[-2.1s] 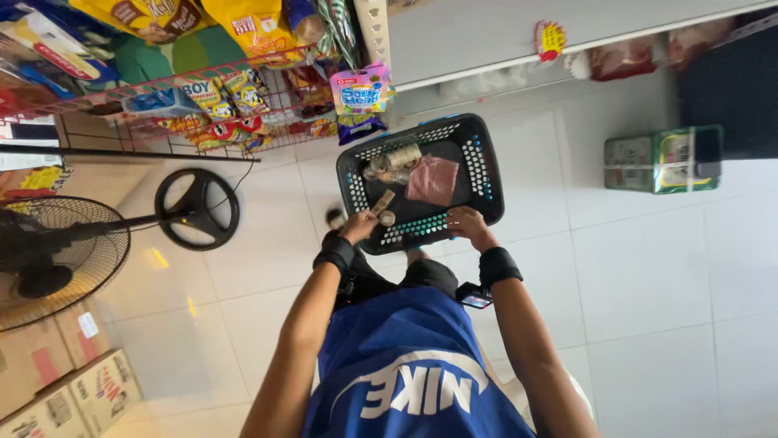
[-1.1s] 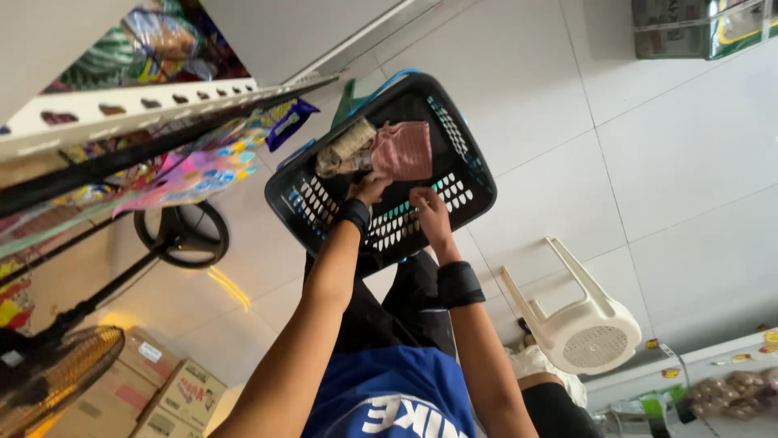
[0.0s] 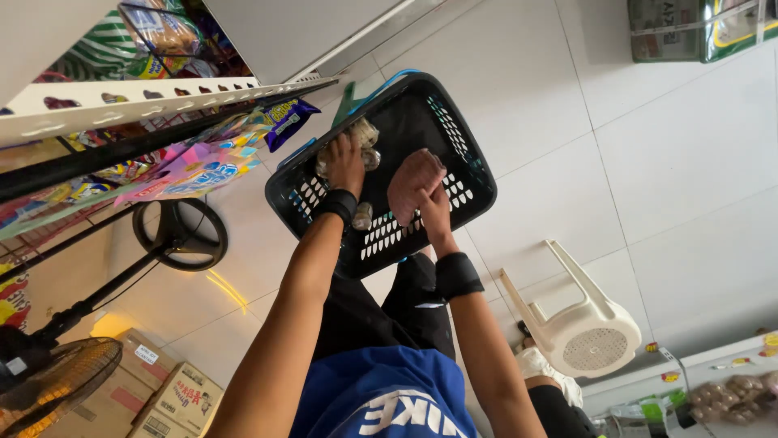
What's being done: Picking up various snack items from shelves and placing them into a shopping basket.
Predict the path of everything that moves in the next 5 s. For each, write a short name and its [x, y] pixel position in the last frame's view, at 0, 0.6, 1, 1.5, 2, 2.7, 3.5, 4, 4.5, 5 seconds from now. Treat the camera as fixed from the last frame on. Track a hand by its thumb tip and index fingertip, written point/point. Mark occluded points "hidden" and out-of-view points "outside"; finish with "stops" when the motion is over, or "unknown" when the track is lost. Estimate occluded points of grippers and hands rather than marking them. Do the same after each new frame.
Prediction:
pink cloth: [415, 183] [422, 186] [417, 169] [220, 275] outside outside [22, 424] outside outside [240, 227]
wrapped roll of pale biscuits: [359, 135] [384, 172] [387, 216] hidden hidden outside outside outside outside outside
left hand: [354, 152]/[350, 128] [394, 181]/[386, 163] [395, 213]/[396, 188] [238, 217]/[252, 191] [91, 361]/[98, 316] outside/[82, 405] outside outside/[99, 407] [262, 319]/[271, 300] [177, 370]/[102, 316]
right hand: [419, 190]/[419, 175] [429, 196]/[422, 182] [419, 194]/[411, 182] [260, 287]/[238, 250] outside/[77, 396] outside/[86, 392] [107, 397]/[95, 395] outside outside [295, 249]/[265, 223]

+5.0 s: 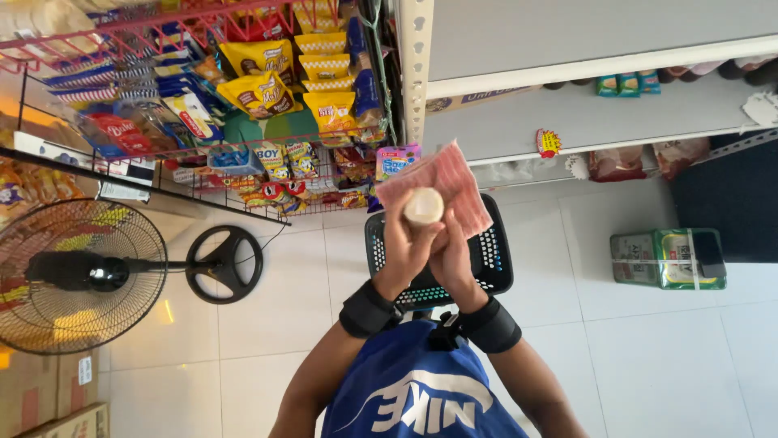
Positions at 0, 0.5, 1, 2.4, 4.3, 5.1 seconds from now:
pink cloth: [447, 185] [448, 198] [448, 247] hidden [433, 238] [433, 238]
wrapped roll of pale biscuits: [423, 208] [430, 212] [397, 227] outside hidden hidden
left hand: [431, 223]/[401, 190] [443, 227]/[421, 195] [393, 218]/[373, 199] outside [62, 107]/[80, 43] [404, 262]/[393, 253]
right hand: [452, 213]/[434, 200] [450, 209]/[428, 215] [426, 245]/[432, 240] outside [45, 28]/outside [462, 258]/[453, 256]

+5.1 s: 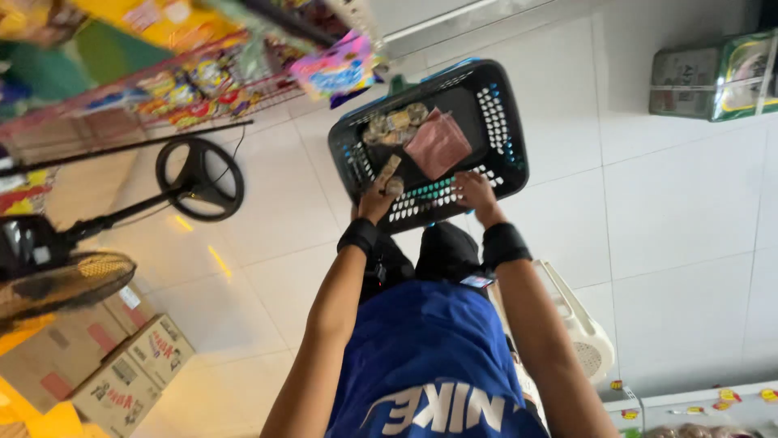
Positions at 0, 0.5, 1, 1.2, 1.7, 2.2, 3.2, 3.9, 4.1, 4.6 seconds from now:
pink cloth: [438, 145] [438, 145] [438, 145] [438, 145] [438, 145] [438, 145] [431, 149] [400, 174] [385, 145] [289, 290]
wrapped roll of pale biscuits: [394, 186] [383, 196] [413, 193] [419, 186] [437, 163] [401, 156] [411, 179] [370, 174] [362, 187] [278, 230]
left hand: [398, 191]/[385, 181] [397, 186]/[391, 180] [423, 187]/[414, 190] [430, 177]/[424, 179] [406, 152]/[398, 153] [428, 143]/[422, 137] [448, 172]/[444, 167] [365, 187]/[356, 178] [341, 215]/[341, 200] [244, 304]/[240, 288]
right hand: [466, 175]/[455, 174] [454, 189]/[450, 185] [431, 209]/[439, 174] [434, 197]/[447, 176] [453, 163]/[456, 172] [438, 157]/[436, 152] [430, 178]/[446, 154] [392, 200]/[380, 174] [379, 174]/[363, 171] [261, 360]/[243, 329]

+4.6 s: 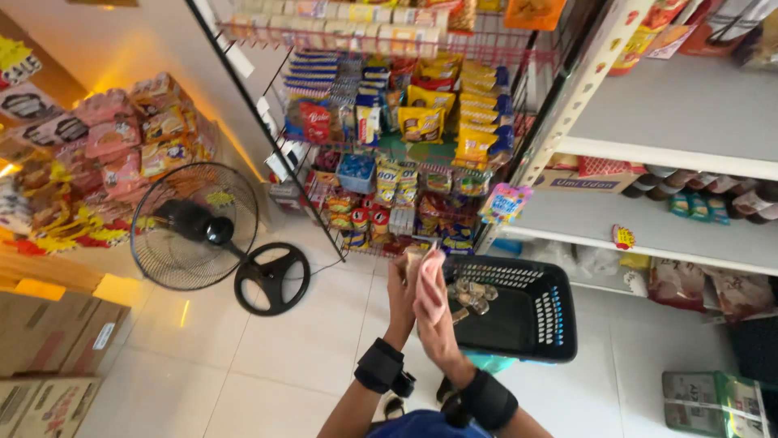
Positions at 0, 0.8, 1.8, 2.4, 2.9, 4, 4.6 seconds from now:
pink cloth: [432, 282] [425, 281] [513, 286] [505, 307] [506, 318] stops
wrapped roll of pale biscuits: [412, 264] [394, 294] [546, 232] [508, 259] [484, 277] outside [497, 13]
left hand: [416, 265]/[411, 260] [399, 295]/[394, 282] [553, 251]/[541, 225] [517, 271]/[502, 257] [489, 278]/[482, 264] outside [494, 45]/[485, 18]
right hand: [418, 297]/[423, 269] [411, 298]/[418, 272] [535, 264]/[512, 259] [508, 283]/[500, 287] [505, 276]/[491, 277] [511, 17]/outside [524, 46]/[512, 15]

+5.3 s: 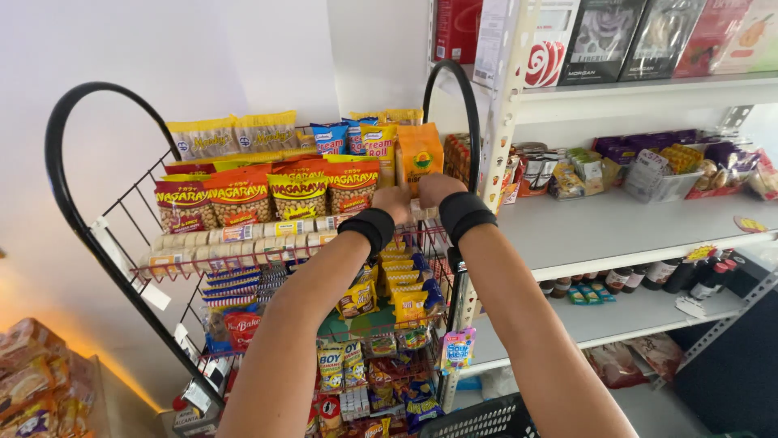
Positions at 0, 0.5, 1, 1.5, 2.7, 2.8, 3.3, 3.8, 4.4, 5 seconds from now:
pink cloth: outside outside outside outside outside outside outside outside outside [525, 437]
wrapped roll of pale biscuits: [419, 208] [433, 193] stops
left hand: [407, 215]/[399, 208] [414, 203]/[409, 192] [510, 241]/[509, 226] [508, 365]/[504, 363] outside outside outside outside [493, 433]/[489, 437] outside
right hand: [427, 203]/[427, 196] [426, 194]/[431, 189] [483, 183]/[483, 176] [529, 353]/[519, 347] outside outside outside outside outside [536, 404]/[533, 410]

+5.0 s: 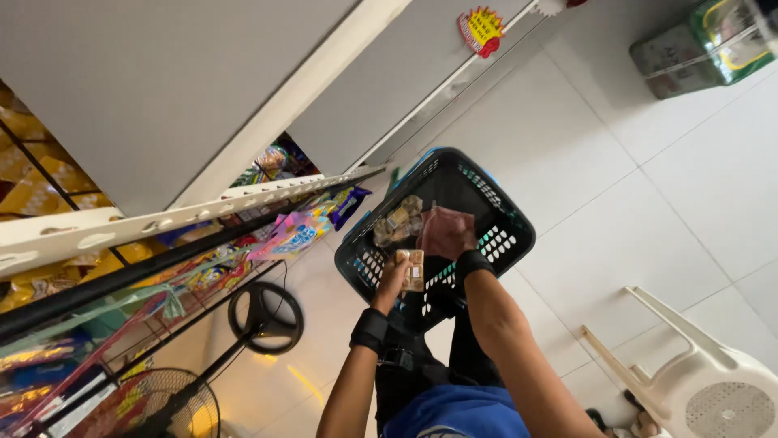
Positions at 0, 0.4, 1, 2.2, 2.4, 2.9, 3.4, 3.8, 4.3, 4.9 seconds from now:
pink cloth: [446, 231] [438, 206] [451, 206] [273, 334] [245, 382] outside [255, 411] [287, 435] [256, 389] [420, 261]
flat clear pack of brown sweets: [411, 270] [397, 255] [406, 270] hidden hidden outside outside outside [244, 354] [397, 319]
left hand: [408, 257]/[411, 258] [393, 247]/[396, 244] [404, 265]/[403, 260] [277, 357]/[280, 325] [243, 391]/[254, 352] outside/[225, 434] outside/[259, 422] outside/[209, 422] [260, 364]/[280, 333] [389, 293]/[417, 296]
right hand: [446, 202]/[450, 201] [435, 213]/[442, 212] [441, 227]/[446, 222] [271, 385]/[253, 350] outside/[234, 402] outside outside/[231, 420] outside outside/[211, 394] [399, 260]/[403, 265]

